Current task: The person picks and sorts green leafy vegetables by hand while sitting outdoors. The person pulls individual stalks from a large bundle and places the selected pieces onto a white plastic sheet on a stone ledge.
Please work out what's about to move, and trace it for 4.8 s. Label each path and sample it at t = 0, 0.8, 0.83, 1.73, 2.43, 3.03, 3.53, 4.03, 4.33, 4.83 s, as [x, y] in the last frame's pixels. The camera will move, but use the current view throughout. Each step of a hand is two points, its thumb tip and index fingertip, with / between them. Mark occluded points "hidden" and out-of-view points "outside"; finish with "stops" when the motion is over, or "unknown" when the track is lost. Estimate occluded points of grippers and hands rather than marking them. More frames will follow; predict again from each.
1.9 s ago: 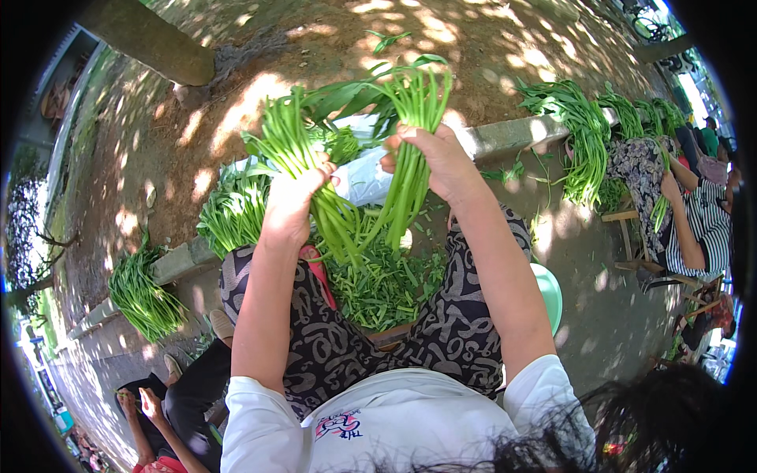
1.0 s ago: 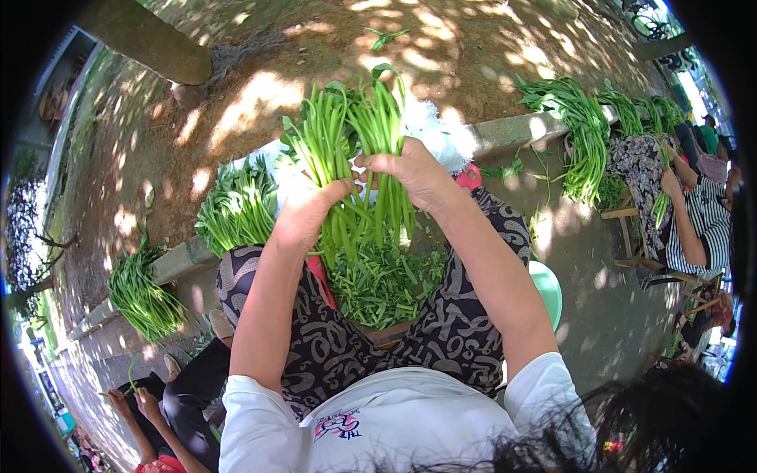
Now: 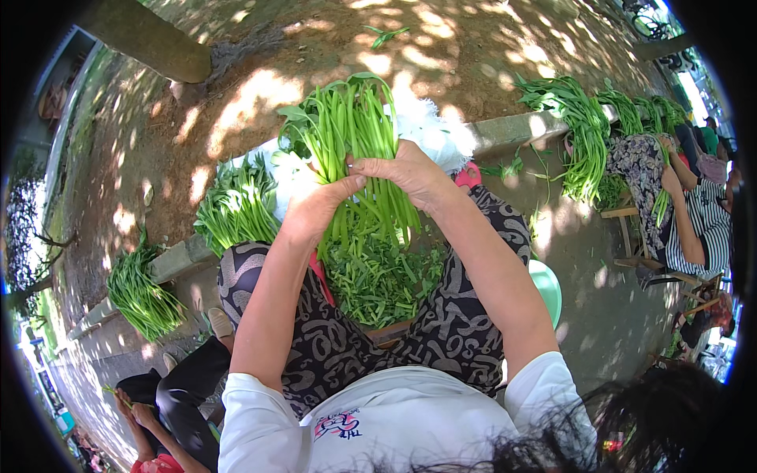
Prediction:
bunch of green leafy stalks: [331, 168] [299, 168] [306, 170] [310, 169] [322, 176] [329, 176] [331, 179] [303, 170] [326, 176] [322, 174]
bunch of green leafy stalks: [378, 160] [420, 141] [412, 143] [419, 138] [399, 146] [406, 145] [398, 147] [447, 123] [377, 150] [392, 143]
left hand: [360, 178]/[357, 156] [320, 163]/[317, 153] [327, 164]/[324, 154] [328, 159]/[324, 148] [339, 168]/[336, 153] [344, 171]/[340, 156] [354, 175]/[349, 157] [320, 160]/[316, 153] [357, 168]/[352, 155] [338, 160]/[337, 150]
right hand: [357, 164]/[349, 150] [401, 129]/[401, 120] [390, 136]/[390, 126] [397, 125]/[401, 120] [380, 145]/[379, 139] [385, 135]/[386, 128] [378, 147]/[377, 137] [423, 117]/[426, 106] [363, 158]/[360, 140] [377, 153]/[372, 138]

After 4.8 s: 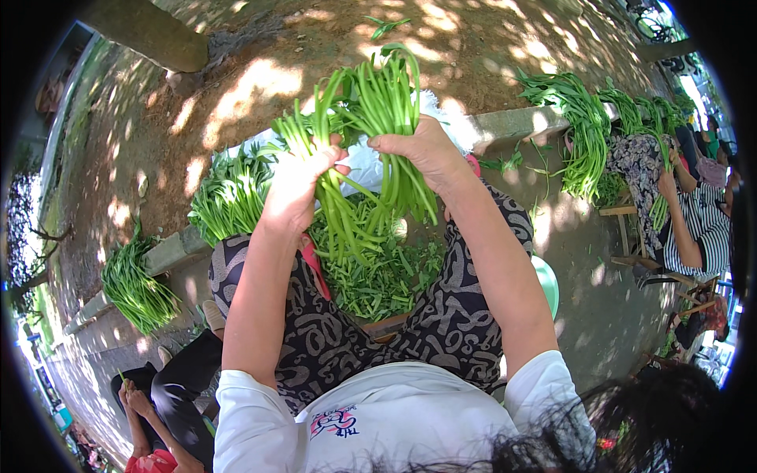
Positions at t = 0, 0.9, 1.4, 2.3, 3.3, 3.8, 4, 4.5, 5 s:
bunch of green leafy stalks: [393, 132] [377, 135] [387, 133] [379, 141] [374, 145] [368, 146] [370, 147] [401, 132] [384, 140]
left hand: [336, 150]/[336, 140] [343, 153]/[342, 138] [340, 152]/[340, 139] [354, 164]/[351, 143] [347, 157]/[344, 141] [344, 160]/[337, 145] [348, 160]/[339, 145] [328, 145]/[330, 140] [331, 131]/[347, 129]
right hand: [377, 143]/[373, 127] [361, 156]/[356, 130] [368, 148]/[365, 132] [363, 149]/[357, 129] [358, 160]/[350, 142] [346, 171]/[339, 147] [351, 173]/[344, 149] [384, 143]/[383, 127] [367, 159]/[360, 145]

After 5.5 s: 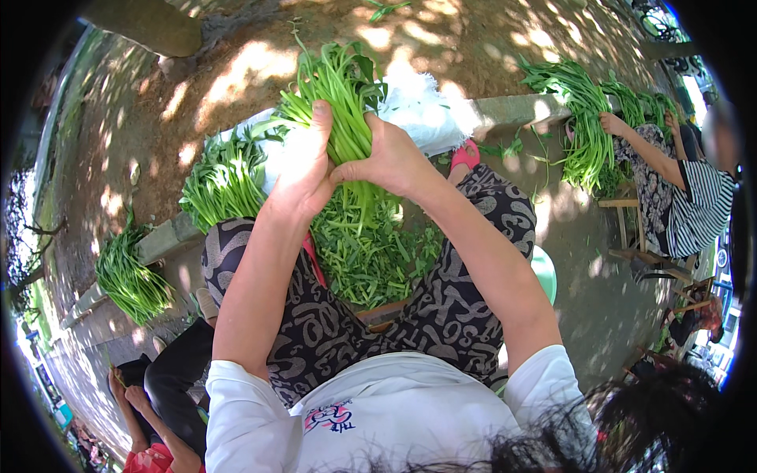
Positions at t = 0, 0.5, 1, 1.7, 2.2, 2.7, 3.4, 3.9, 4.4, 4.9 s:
bunch of green leafy stalks: [339, 128] [333, 130] [257, 121] [238, 128] [232, 132] [228, 133] [226, 143] [259, 130] [275, 133] [260, 133]
thin green stalk: hidden hidden hidden hidden hidden hidden [377, 164] [316, 87] hidden hidden
left hand: [323, 101]/[346, 101] [352, 118]/[352, 110] [237, 81]/[243, 88] [214, 98]/[216, 98] [213, 99]/[214, 100] [204, 102]/[204, 105] [197, 112]/[200, 114] [260, 105]/[277, 102] [282, 114]/[302, 110] [243, 107]/[250, 104]
right hand: [338, 174]/[352, 132] [340, 177]/[344, 143] [385, 104]/[382, 96] [420, 161]/[425, 162] [455, 183]/[458, 189] [513, 205]/[505, 210] [368, 191]/[372, 186] [342, 123]/[329, 112] [348, 142]/[324, 129] [367, 126]/[364, 122]

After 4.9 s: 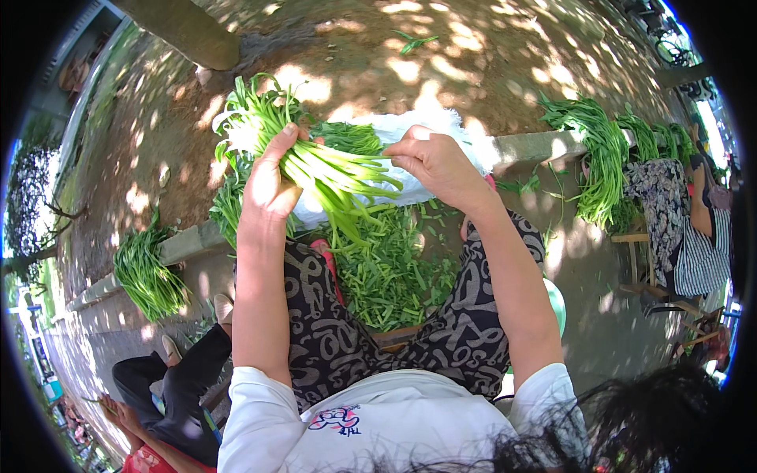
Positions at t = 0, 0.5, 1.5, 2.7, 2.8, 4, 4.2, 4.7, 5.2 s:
bunch of green leafy stalks: [302, 156] [308, 151] [313, 148] [320, 146] [320, 146] [329, 142] [327, 143] [289, 149] [282, 142]
left hand: [288, 130]/[294, 128] [284, 122]/[290, 126] [312, 130]/[317, 124] [340, 136]/[343, 132] [340, 136]/[343, 132] [353, 135]/[353, 133] [351, 135]/[353, 133] [254, 117]/[261, 120] [215, 120]/[227, 121]
right hand: [398, 160]/[395, 155] [443, 106]/[435, 105] [407, 135]/[402, 145] [388, 166]/[385, 161] [387, 165]/[384, 160] [378, 162]/[375, 155] [376, 154]/[374, 156] [456, 112]/[443, 111] [374, 191]/[375, 198]

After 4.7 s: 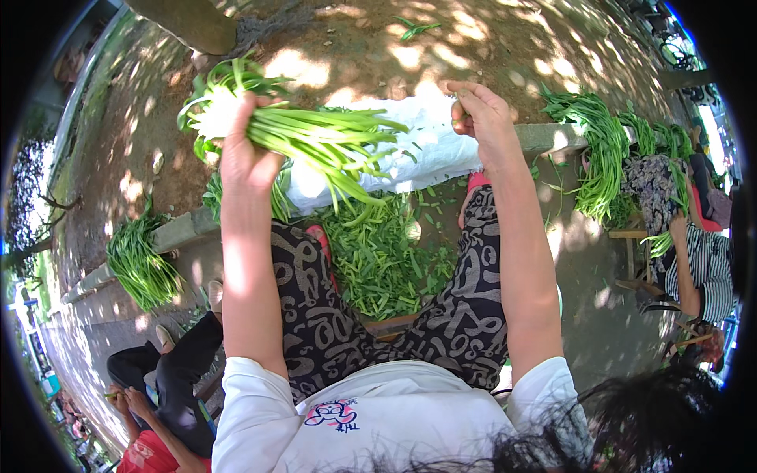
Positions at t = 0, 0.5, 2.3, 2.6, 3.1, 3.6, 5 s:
bunch of green leafy stalks: [284, 130] [277, 124] [266, 118] [271, 120] [267, 133] [320, 122] [310, 114]
curved green stalk: hidden hidden hidden hidden [434, 127] [400, 147] hidden
left hand: [248, 97]/[255, 100] [208, 102]/[220, 102] [234, 95]/[245, 98] [242, 96]/[253, 99] [241, 97]/[246, 106] [354, 127]/[349, 114] [348, 119]/[335, 104]
right hand: [458, 96]/[445, 94] [372, 175]/[372, 183] [366, 145]/[362, 154] [376, 128]/[378, 137] [463, 72]/[448, 67] [380, 125]/[388, 111] [372, 136]/[371, 125]

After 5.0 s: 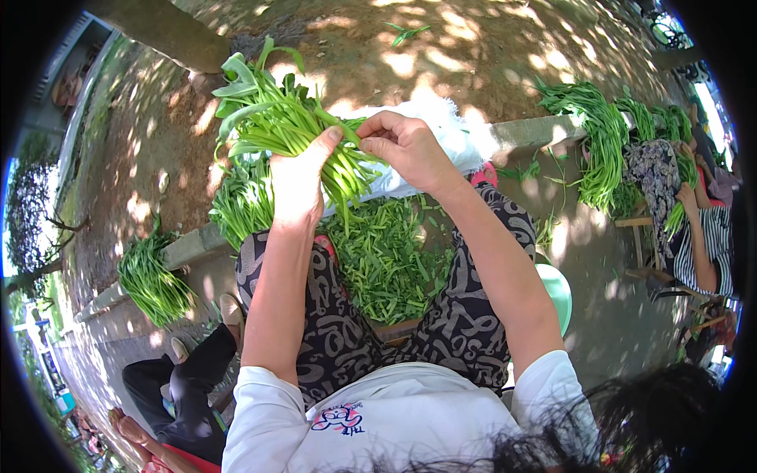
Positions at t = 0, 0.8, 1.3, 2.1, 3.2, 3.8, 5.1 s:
bunch of green leafy stalks: [302, 132] [299, 134] [312, 134] [218, 254] [190, 314] [241, 293] [270, 292]
left hand: [338, 134]/[324, 121] [336, 135]/[320, 120] [352, 143]/[337, 126] [279, 240]/[244, 222] [249, 307]/[205, 284] [317, 302]/[287, 283] [302, 284]/[280, 260]
right hand: [363, 148]/[362, 138] [362, 143]/[361, 131] [363, 139]/[365, 130] [306, 243]/[304, 230] [282, 298]/[273, 289] [306, 295]/[303, 271] [342, 298]/[339, 286]

